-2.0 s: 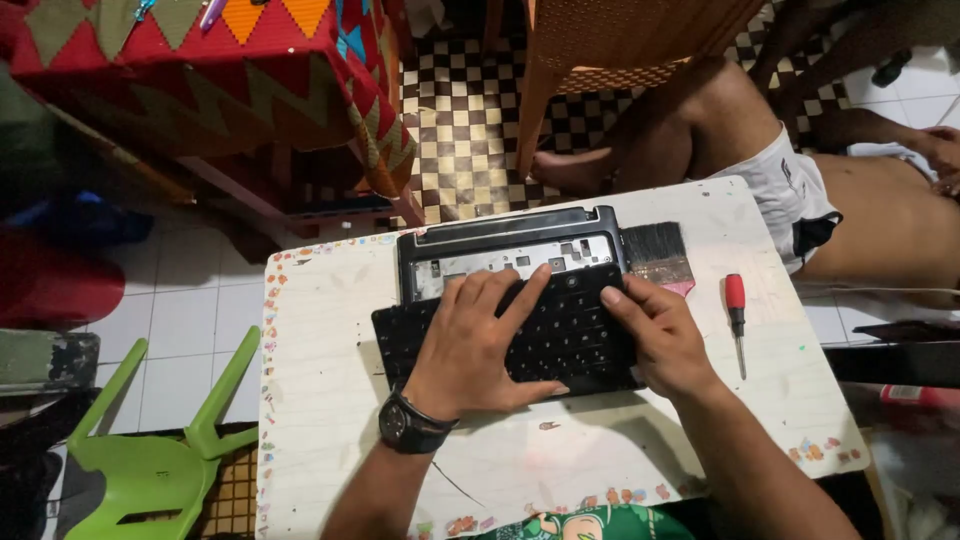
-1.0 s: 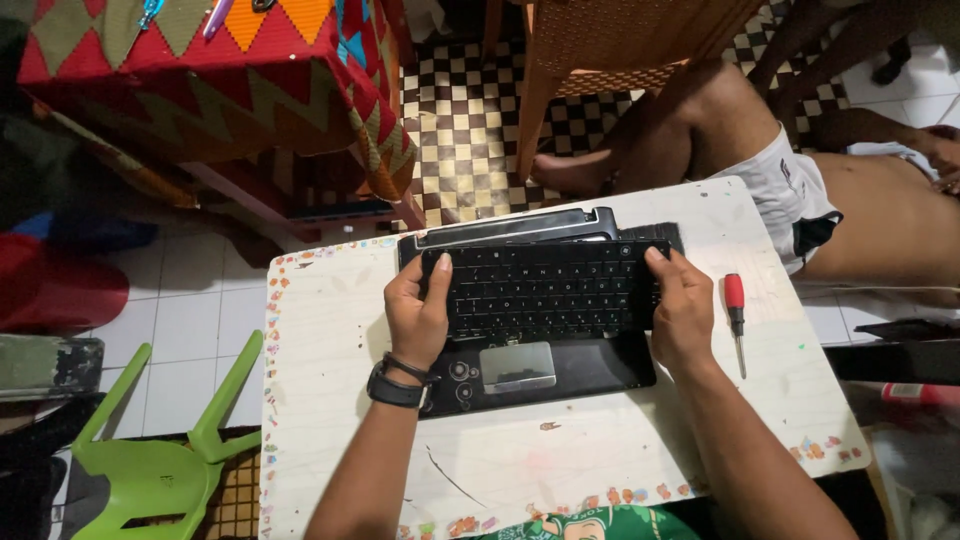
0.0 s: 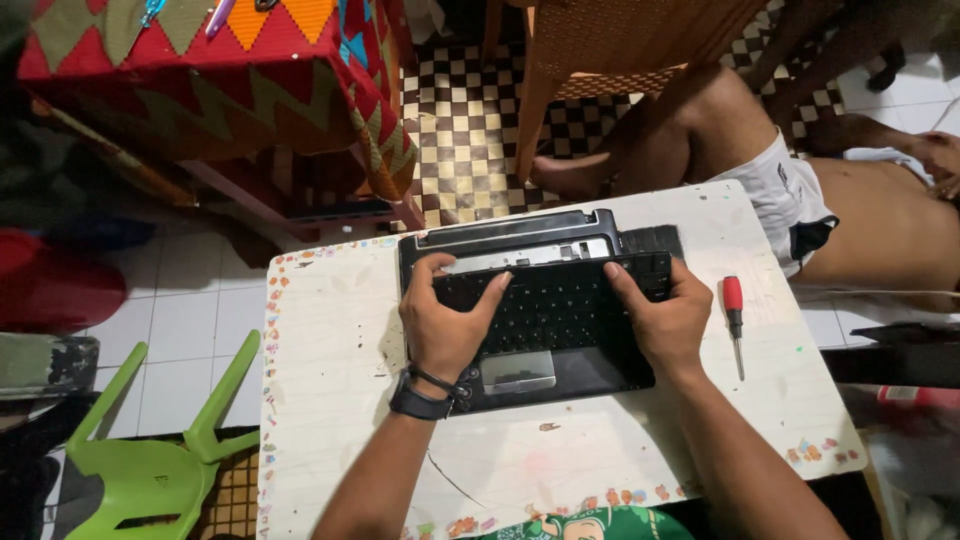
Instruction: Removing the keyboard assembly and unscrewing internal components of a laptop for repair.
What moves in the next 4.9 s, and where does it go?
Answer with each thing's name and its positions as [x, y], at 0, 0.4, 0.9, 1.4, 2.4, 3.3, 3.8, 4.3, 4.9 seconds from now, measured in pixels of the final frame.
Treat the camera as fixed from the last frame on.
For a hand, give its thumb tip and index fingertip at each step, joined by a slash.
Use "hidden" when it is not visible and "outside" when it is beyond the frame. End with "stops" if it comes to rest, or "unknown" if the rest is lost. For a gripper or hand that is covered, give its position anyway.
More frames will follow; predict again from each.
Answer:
black laptop keyboard: [550, 306] [553, 308] [559, 312] [556, 306] [509, 269] [584, 269] [558, 281] [550, 300] [549, 305]
left hand: [502, 276]/[448, 256] [511, 283]/[454, 266] [534, 297]/[455, 289] [526, 298]/[454, 284] [452, 265]/[458, 262] [483, 303]/[485, 284] [476, 286]/[479, 276] [478, 274]/[472, 283] [470, 272]/[471, 288]
right hand: [610, 262]/[630, 282] [603, 269]/[630, 282] [597, 275]/[631, 281] [589, 283]/[633, 276] [570, 363]/[560, 340] [610, 296]/[611, 318] [670, 265]/[654, 263] [645, 259]/[636, 261] [644, 262]/[635, 269]

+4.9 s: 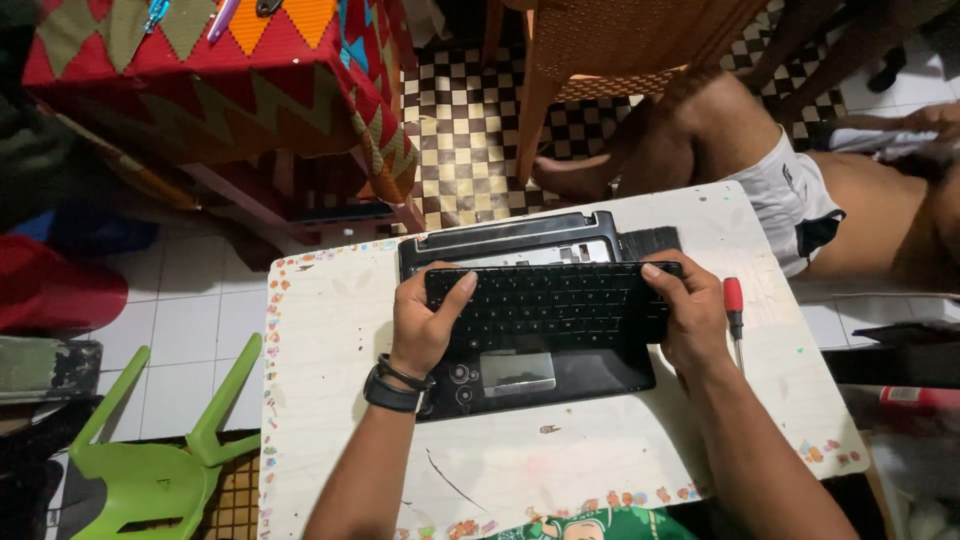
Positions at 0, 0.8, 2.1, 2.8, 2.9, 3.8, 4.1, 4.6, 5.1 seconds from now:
black laptop keyboard: [549, 307] [559, 314] [567, 326] [553, 298] [555, 297] [539, 298] [544, 297] [540, 299] [541, 307]
left hand: [470, 275]/[471, 290] [494, 282]/[447, 254] [539, 313]/[480, 315] [472, 276]/[470, 270] [471, 275]/[469, 270] [438, 291]/[447, 276] [452, 300]/[452, 269] [472, 313]/[454, 277] [501, 329]/[426, 286]
right hand: [644, 264]/[635, 271] [629, 279]/[643, 286] [605, 293]/[641, 298] [624, 262]/[646, 259] [616, 269]/[642, 265] [630, 287]/[630, 240] [634, 288]/[636, 234] [613, 307]/[632, 241] [587, 308]/[639, 247]

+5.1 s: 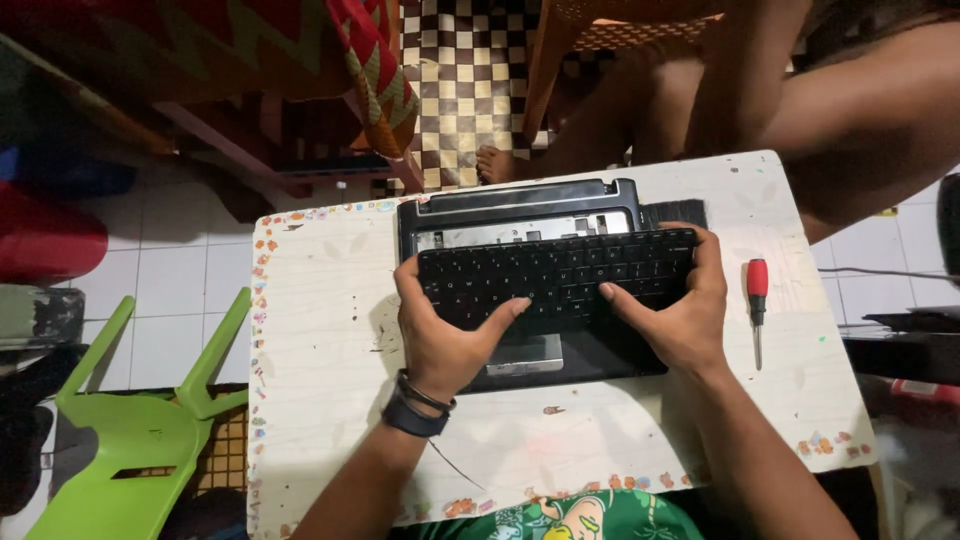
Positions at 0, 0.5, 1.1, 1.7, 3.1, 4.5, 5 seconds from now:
left hand: [511, 308]/[428, 257] [522, 304]/[420, 259] [540, 310]/[404, 244] [537, 302]/[401, 245] [447, 279]/[449, 231] [438, 266]/[448, 231] [460, 275]/[458, 247]
right hand: [605, 288]/[669, 223] [593, 290]/[661, 240] [580, 299]/[654, 240] [572, 301]/[658, 245] [658, 277]/[658, 235] [673, 253]/[661, 243] [654, 255]/[657, 247]

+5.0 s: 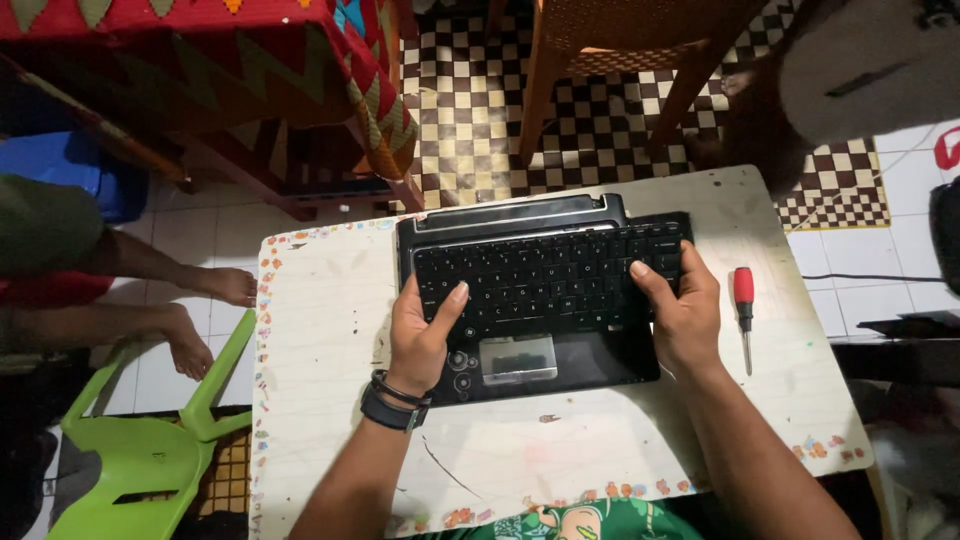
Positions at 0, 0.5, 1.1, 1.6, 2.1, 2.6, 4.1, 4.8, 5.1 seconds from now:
left hand: [454, 285]/[452, 259] [456, 290]/[455, 266] [463, 288]/[458, 259] [467, 289]/[452, 265] [481, 309]/[472, 294] [484, 302]/[478, 294] [498, 307]/[492, 300] [500, 306]/[483, 285] [498, 305]/[481, 283]
right hand: [639, 263]/[642, 255] [648, 271]/[648, 269] [628, 273]/[642, 271] [591, 262]/[637, 250] [584, 277]/[672, 213] [579, 278]/[668, 214] [577, 276]/[684, 209] stops

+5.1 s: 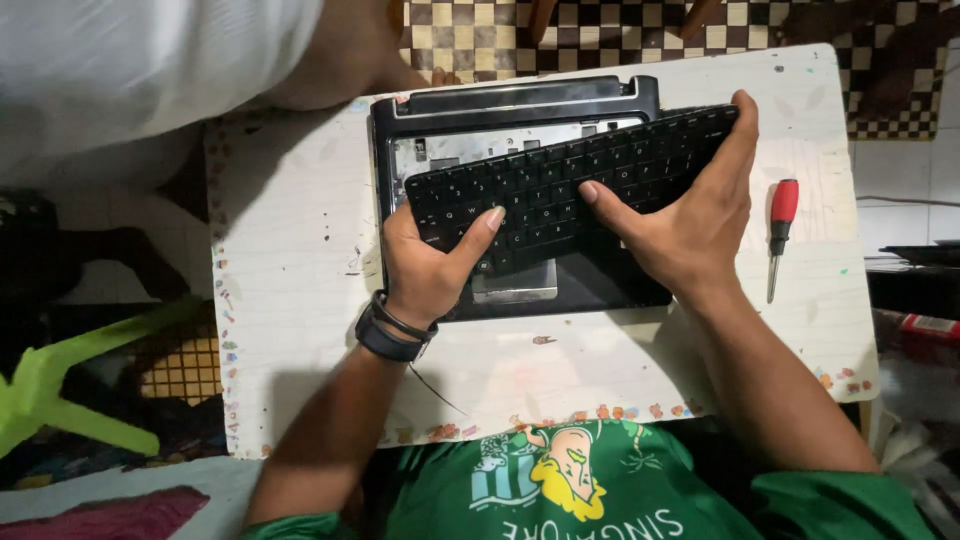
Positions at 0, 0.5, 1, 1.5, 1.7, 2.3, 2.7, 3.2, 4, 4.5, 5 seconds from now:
black laptop keyboard: [567, 195] [560, 191] [561, 194] [562, 190] [562, 192] [560, 232] [548, 250] [561, 262] [564, 262] stops
left hand: [494, 213]/[475, 184] [489, 206]/[467, 172] [486, 205]/[470, 187] [469, 199]/[467, 191] [454, 185]/[454, 164] [440, 204]/[412, 239] [433, 210]/[405, 241] [451, 226]/[410, 250] [458, 226]/[430, 248] [460, 226]/[430, 247] [458, 231]/[446, 231]
right hand: [591, 182]/[743, 94] [587, 181]/[724, 100] [598, 178]/[711, 107] [625, 162]/[703, 109] [636, 158]/[702, 114] [677, 192]/[687, 169] [685, 217]/[685, 206] [702, 228]/[681, 201] [690, 230]/[679, 225] stops

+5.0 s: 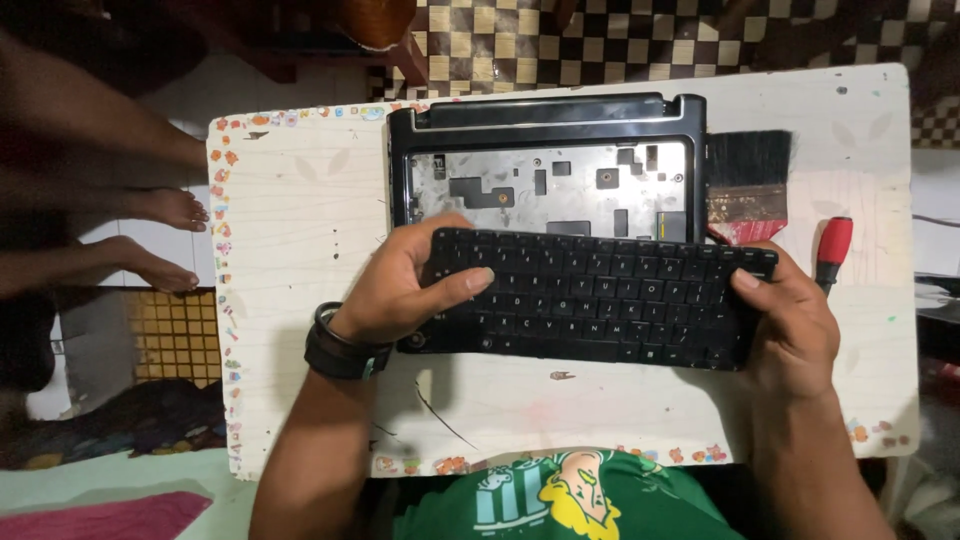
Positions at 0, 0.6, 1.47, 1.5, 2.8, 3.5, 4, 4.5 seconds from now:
black laptop keyboard: [595, 299] [599, 285] [603, 289] [605, 289] [615, 272] [615, 272] [613, 240] [613, 230]
left hand: [484, 276]/[469, 273] [492, 261]/[484, 225] [490, 274]/[486, 237] [490, 273]/[485, 236] [530, 285]/[474, 179] [538, 287]/[451, 170] [529, 290]/[515, 282] [536, 281]/[530, 273]
right hand: [742, 274]/[728, 261] [734, 271]/[719, 271] [732, 274]/[720, 278] [734, 274]/[722, 279] [709, 291]/[723, 268] [711, 301]/[729, 257] [730, 322]/[738, 260] [719, 316]/[726, 242]

